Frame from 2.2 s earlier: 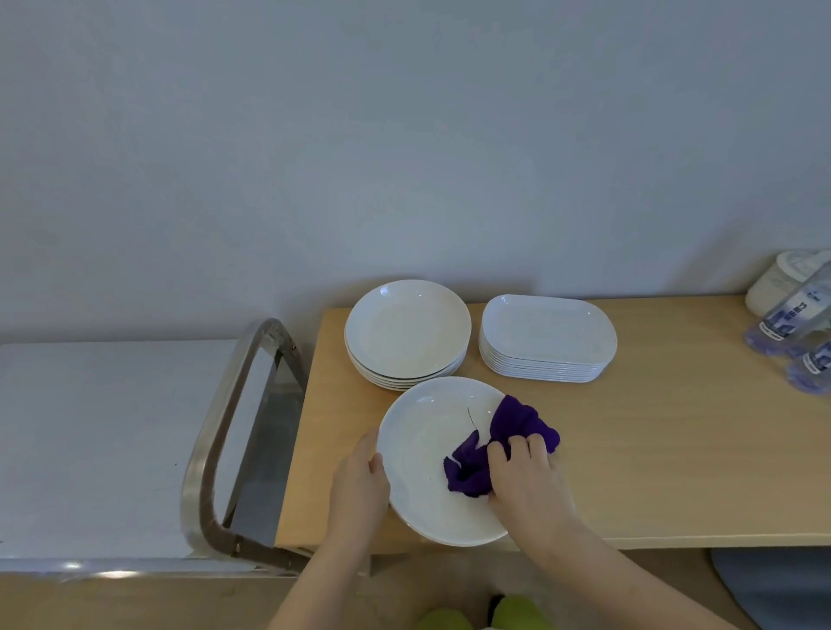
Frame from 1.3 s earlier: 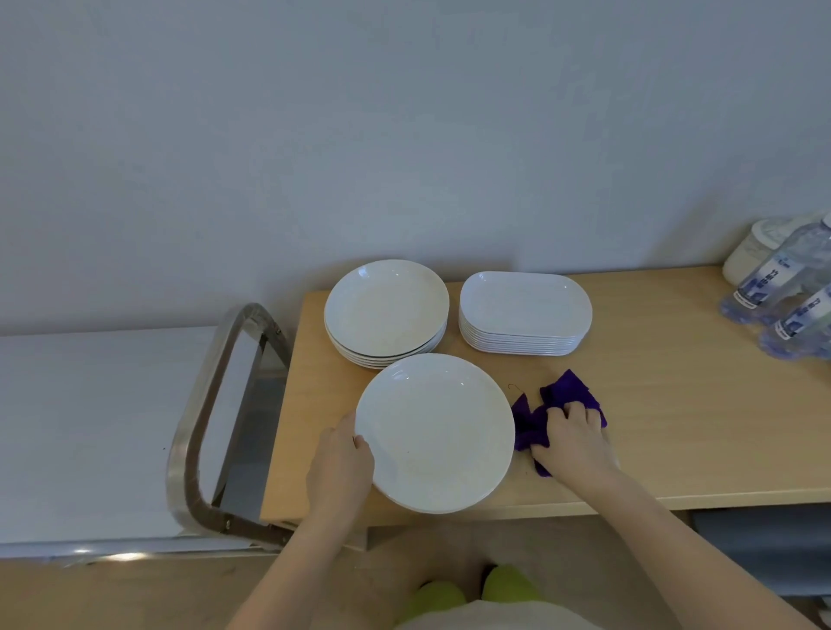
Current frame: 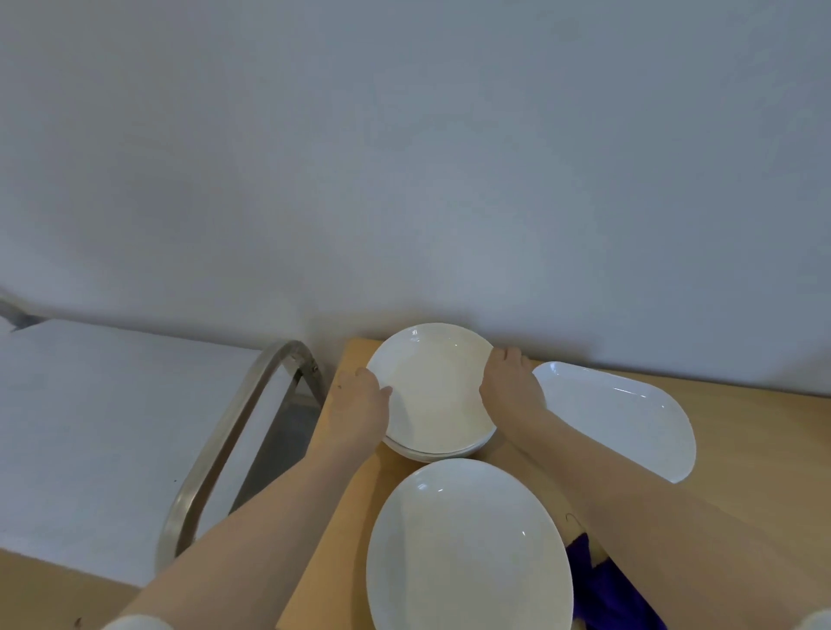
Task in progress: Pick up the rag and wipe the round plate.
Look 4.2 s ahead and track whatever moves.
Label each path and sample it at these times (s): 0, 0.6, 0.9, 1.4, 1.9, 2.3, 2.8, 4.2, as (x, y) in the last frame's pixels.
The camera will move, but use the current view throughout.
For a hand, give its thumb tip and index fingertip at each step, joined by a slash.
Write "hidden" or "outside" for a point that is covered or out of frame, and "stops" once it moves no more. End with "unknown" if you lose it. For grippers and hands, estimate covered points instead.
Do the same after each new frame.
purple rag: (610, 595) (610, 595) (610, 595) (610, 595) (610, 595) (610, 595) (610, 595) (635, 605)
round white plate: (434, 388) (433, 388) (433, 373) (455, 422) (477, 546) (476, 575) (468, 568) (467, 564)
left hand: (385, 380)/(367, 380) (362, 386)/(361, 374) (362, 373)/(360, 361) (368, 415)/(374, 402) (382, 517)/(390, 514) (386, 547)/(389, 538) (381, 541)/(386, 533) (374, 539)/(372, 506)
right hand: (500, 377)/(497, 358) (504, 373)/(496, 357) (512, 357)/(502, 343) (546, 399)/(533, 378) (579, 504)/(561, 486) (575, 550)/(572, 523) (586, 588)/(567, 557) (640, 595)/(639, 585)

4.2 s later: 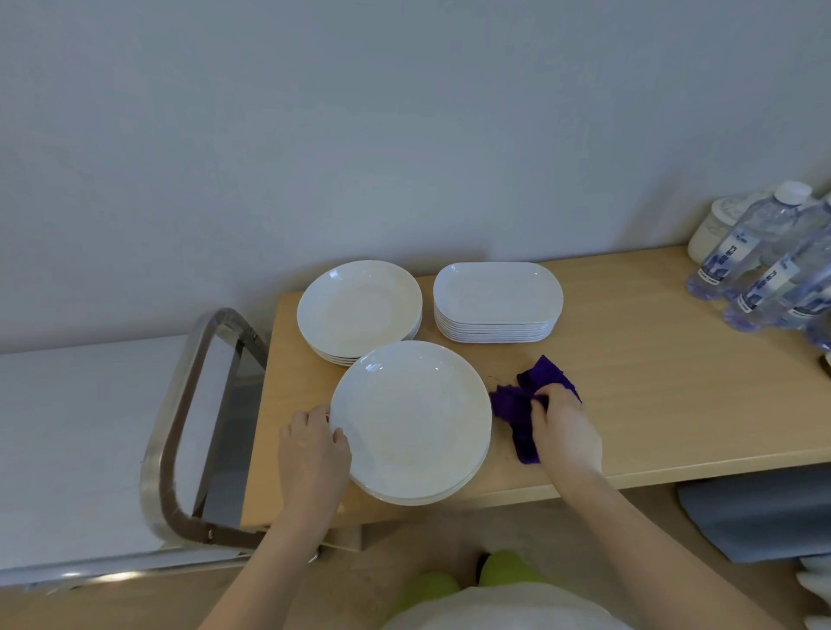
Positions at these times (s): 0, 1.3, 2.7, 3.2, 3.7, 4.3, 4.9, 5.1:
purple rag: (532, 404) (428, 394) (416, 378) (429, 380) (408, 382) (412, 397) (421, 387) (409, 387)
right hand: (538, 400)/(538, 397) (392, 421)/(411, 381) (418, 394)/(413, 358) (403, 393)/(409, 358) (350, 414)/(358, 370) (404, 449)/(388, 407) (392, 409)/(412, 365) (365, 413)/(389, 373)

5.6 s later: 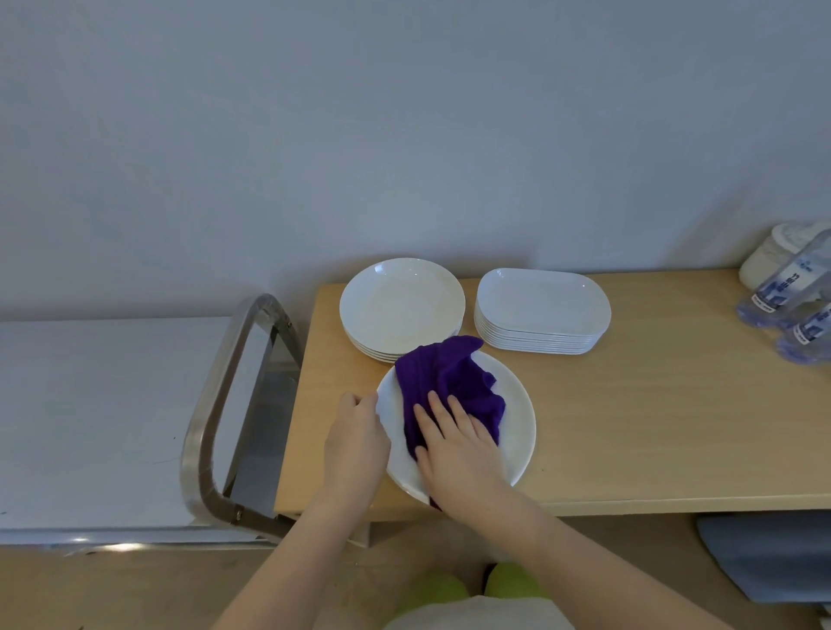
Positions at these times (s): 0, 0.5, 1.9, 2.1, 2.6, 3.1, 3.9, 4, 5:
purple rag: (449, 390) (467, 382) (483, 378) (488, 373) (538, 365) (565, 390) (584, 395) stops
round white plate: (401, 305) (401, 305) (401, 305) (401, 305) (401, 305) (401, 305) (401, 307) (401, 307) (408, 278)
left hand: (373, 411)/(371, 389) (379, 426)/(373, 387) (375, 417)/(376, 399) (377, 418)/(377, 399) (373, 421)/(376, 403) (375, 385)/(373, 381) (353, 328)/(340, 324) (351, 328)/(338, 321) (343, 295)/(333, 286)
right hand: (418, 438)/(417, 396) (457, 412)/(457, 379) (480, 411)/(476, 380) (488, 427)/(479, 376) (562, 364)/(542, 344) (573, 375)/(560, 360) (454, 289)/(456, 279) (452, 287)/(453, 282) (468, 245)/(470, 245)

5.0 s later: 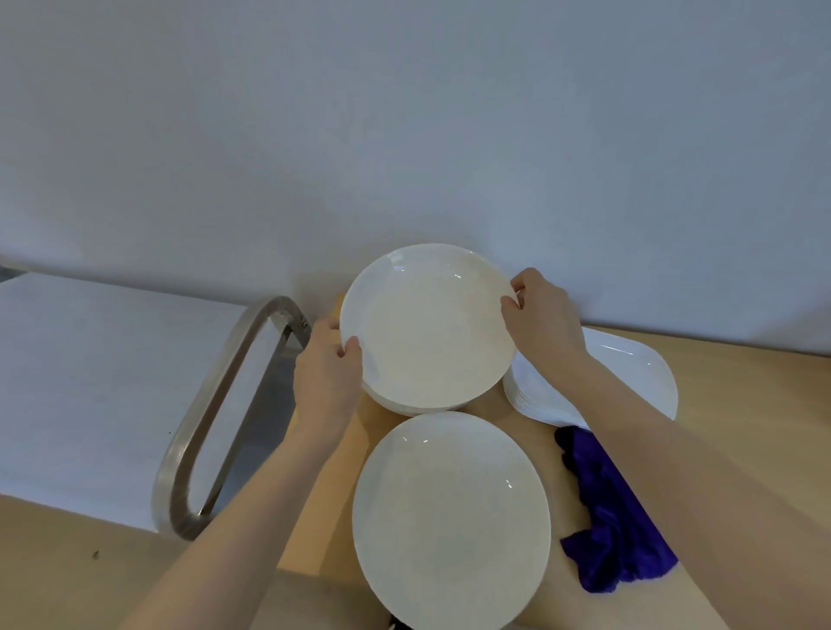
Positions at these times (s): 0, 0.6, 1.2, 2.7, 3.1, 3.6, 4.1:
purple rag: (613, 520) (613, 520) (613, 520) (617, 521) (617, 525) (468, 557) (518, 524)
round white plate: (430, 326) (452, 445) (451, 512) (457, 521) stops
left hand: (349, 335)/(342, 320) (362, 437)/(357, 406) (360, 496)/(358, 462) (372, 493)/(363, 453) (360, 488)/(368, 446) (373, 488)/(378, 456) (383, 500)/(383, 462)
right hand: (511, 296)/(513, 295) (549, 424)/(556, 431) (545, 488)/(550, 496) (655, 482)/(647, 493) (604, 471)/(612, 488) (374, 507)/(385, 463) (448, 549)/(466, 489)

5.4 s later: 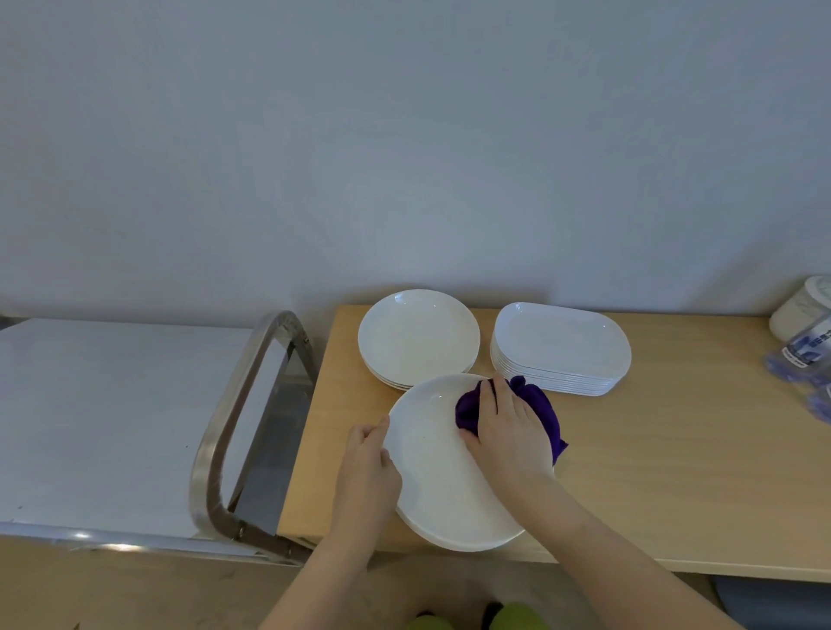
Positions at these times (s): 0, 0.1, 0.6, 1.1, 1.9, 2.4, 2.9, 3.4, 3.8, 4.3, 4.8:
purple rag: (517, 413) (512, 415) (463, 451) (497, 464) (502, 454) (453, 398) (474, 396) (519, 428) (604, 434) (582, 465) (588, 465)
left hand: (385, 448)/(385, 411) (383, 445)/(384, 412) (381, 442)/(382, 410) (383, 447)/(389, 410) (396, 457)/(391, 414) (385, 450)/(384, 409) (386, 449)/(383, 408) (387, 446)/(380, 409) (387, 443)/(389, 410) (391, 409)/(402, 382) (368, 360)/(366, 362)
right hand: (466, 412)/(484, 379) (465, 402)/(475, 374) (400, 486)/(380, 447) (465, 498)/(449, 471) (485, 480)/(474, 433) (437, 416)/(425, 379) (473, 409)/(472, 370) (539, 421)/(530, 406) (639, 428)/(628, 393) (592, 432)/(578, 412) (490, 332)/(480, 326)

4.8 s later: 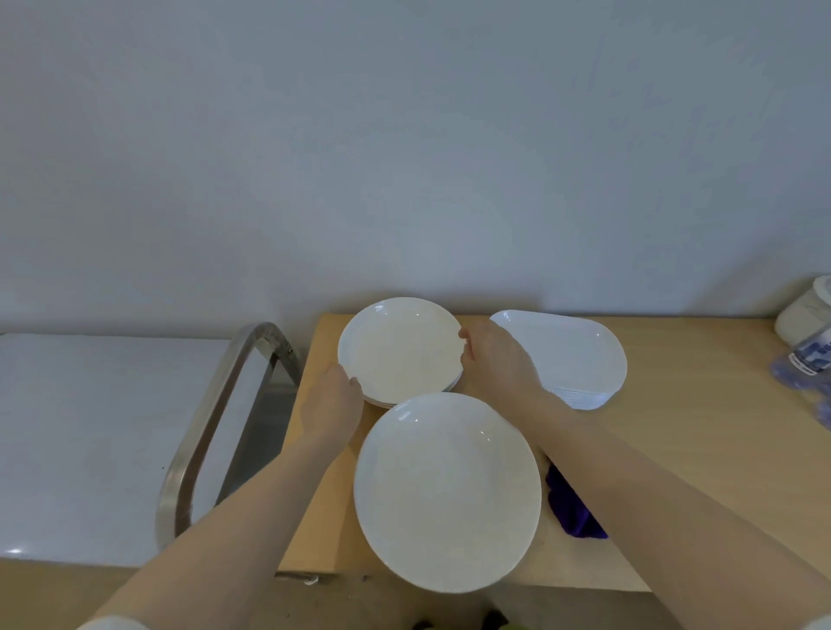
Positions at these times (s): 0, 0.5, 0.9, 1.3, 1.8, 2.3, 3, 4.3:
purple rag: (573, 507) (573, 507) (573, 507) (573, 507) (573, 507) (573, 507) (573, 507) (585, 486)
round white plate: (401, 349) (398, 352) (399, 353) (400, 344) (407, 332) (434, 417) (447, 484) (451, 488)
left hand: (347, 377)/(345, 378) (352, 361)/(339, 362) (344, 371)/(337, 362) (342, 358)/(336, 356) (334, 342)/(335, 333) (353, 418)/(357, 415) (368, 471)/(365, 448) (376, 461)/(370, 423)
right hand: (474, 346)/(464, 338) (456, 341)/(455, 314) (461, 344)/(455, 320) (468, 329)/(459, 313) (481, 306)/(477, 301) (520, 391)/(514, 382) (538, 468)/(530, 454) (598, 464)/(609, 460)

